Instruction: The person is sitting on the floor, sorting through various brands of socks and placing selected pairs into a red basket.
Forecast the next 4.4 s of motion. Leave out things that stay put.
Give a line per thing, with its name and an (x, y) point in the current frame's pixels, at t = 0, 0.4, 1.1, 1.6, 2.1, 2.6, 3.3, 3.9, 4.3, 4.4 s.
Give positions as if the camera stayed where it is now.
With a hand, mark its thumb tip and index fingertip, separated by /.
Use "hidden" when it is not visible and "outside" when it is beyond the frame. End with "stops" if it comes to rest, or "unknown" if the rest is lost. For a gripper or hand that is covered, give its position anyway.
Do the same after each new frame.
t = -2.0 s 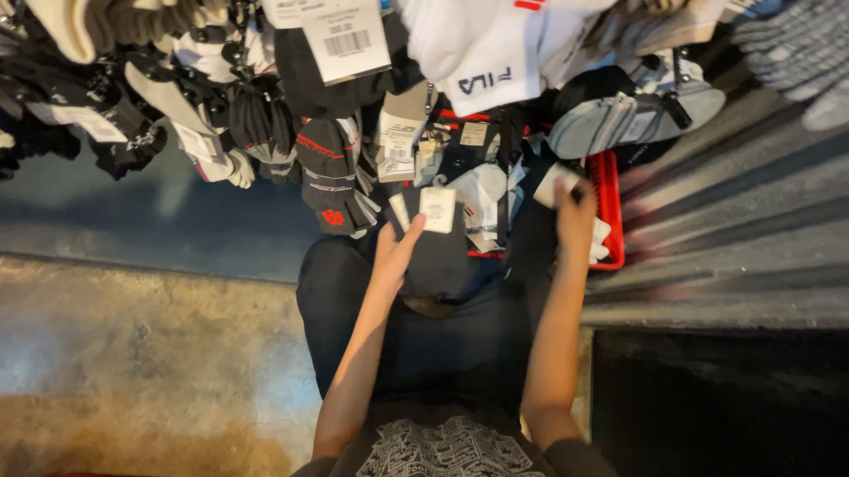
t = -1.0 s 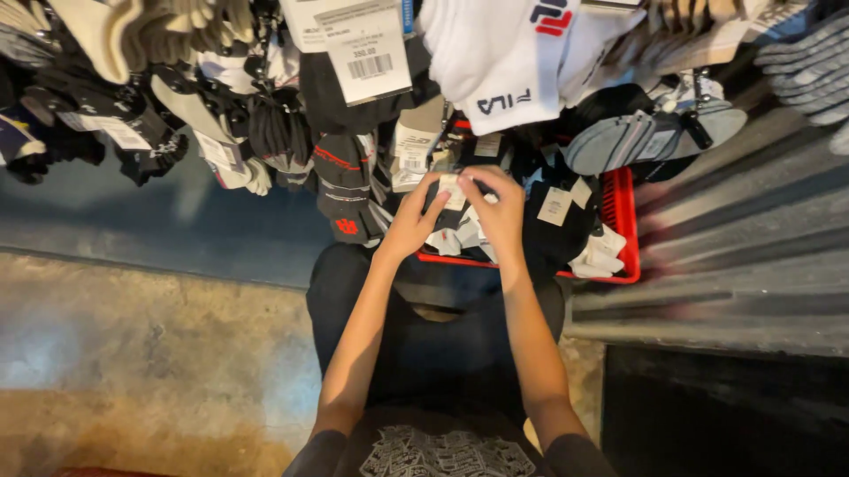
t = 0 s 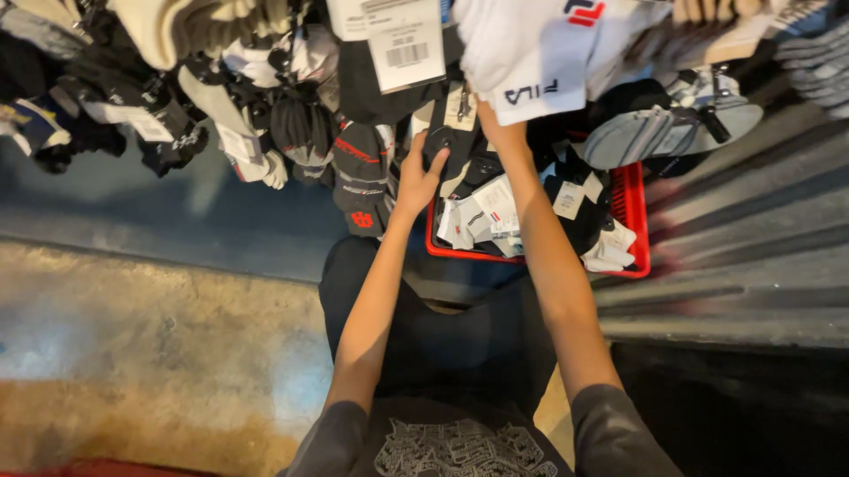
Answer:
dark gray no-show sock pair with cream label: (572, 220) (572, 220) (561, 229) (542, 240) (475, 189) (456, 130) (471, 136) stops
left hand: (449, 150)/(437, 131) (427, 177)/(417, 172) (490, 198)/(480, 167) (529, 211)/(543, 193) (458, 150)/(459, 143) (448, 145)/(428, 124) (421, 203)/(416, 208) (517, 248)/(513, 243) (533, 239)/(523, 207) (546, 248)/(537, 214)
right hand: (477, 89)/(481, 74) (512, 163)/(517, 143) (561, 209)/(585, 195) (544, 230)/(541, 210) (478, 166)/(469, 156) (460, 93)/(468, 85) (485, 204)/(506, 183) (590, 241)/(594, 232) (594, 253)/(594, 238) (584, 250)/(589, 239)

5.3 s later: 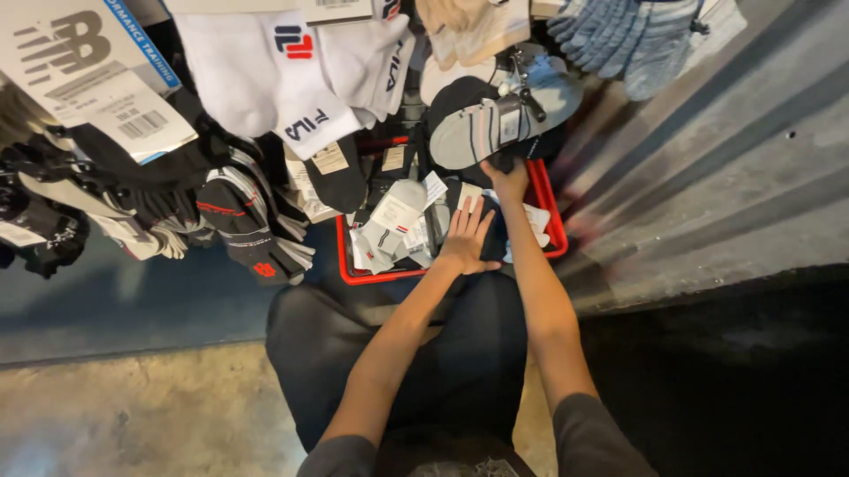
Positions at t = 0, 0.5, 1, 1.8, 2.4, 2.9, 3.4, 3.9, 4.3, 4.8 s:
navy sock pair with tan label: (494, 231) (494, 231) (487, 229) (483, 222) (483, 222) (480, 208) (483, 195) (483, 208) (426, 243) (405, 273)
charcoal sock pair with white label: (464, 205) (464, 205) (455, 207) (442, 216) hidden hidden (470, 231) (443, 227) (397, 257) (376, 266)
left hand: (497, 268)/(488, 208) (497, 257)/(492, 207) (433, 198)/(443, 193) (415, 205)/(444, 195) (416, 200)/(436, 180) (430, 196)/(449, 182) (470, 227)/(464, 213) (437, 214)/(438, 200) (399, 252)/(400, 236) (378, 265)/(382, 251)
right hand: (480, 164)/(501, 156) (523, 179)/(543, 175) (500, 225)/(506, 207) (464, 228)/(476, 207) (483, 249)/(483, 196) (492, 217)/(494, 199) (495, 195)/(498, 184) (496, 208)/(491, 202) (444, 228)/(442, 221) (396, 241)/(391, 232)

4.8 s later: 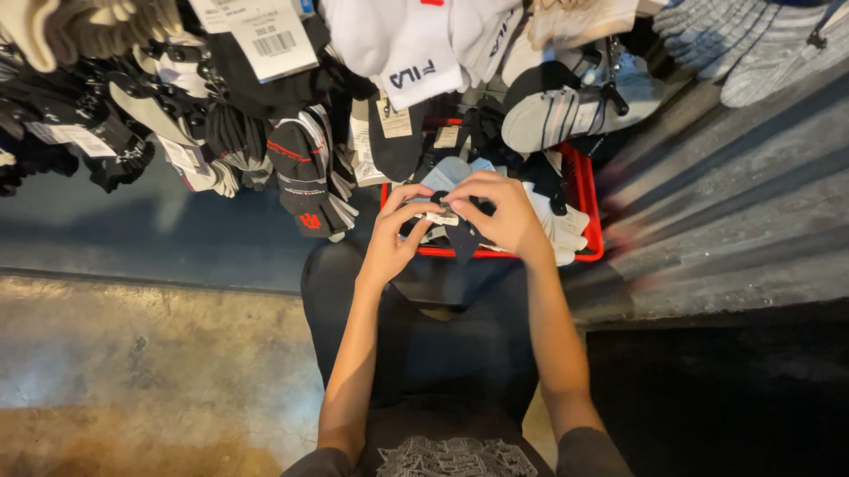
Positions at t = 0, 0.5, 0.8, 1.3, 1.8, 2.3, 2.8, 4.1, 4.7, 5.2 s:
navy sock pair with tan label: (464, 231) (459, 233) (475, 236) (495, 248) (503, 234) (523, 235) (523, 235) (523, 235) (519, 232) (519, 211)
charcoal sock pair with white label: (432, 223) (425, 226) (439, 235) (446, 239) (450, 240) (422, 199) (400, 153) (393, 149) stops
left hand: (432, 223)/(439, 210) (425, 218)/(425, 202) (435, 221)/(432, 206) (443, 219)/(450, 211) (445, 219)/(453, 212) (409, 184)/(408, 170) (394, 153)/(387, 141) (381, 221)/(374, 216) (437, 242)/(431, 230) (436, 241)/(431, 227)
right hand: (457, 201)/(453, 191) (455, 211)/(447, 193) (471, 228)/(467, 214) (502, 230)/(489, 217) (503, 205)/(503, 198) (443, 173)/(438, 166) (415, 110)/(416, 105) (464, 213)/(480, 187) (531, 228)/(540, 226) (514, 208)/(535, 200)

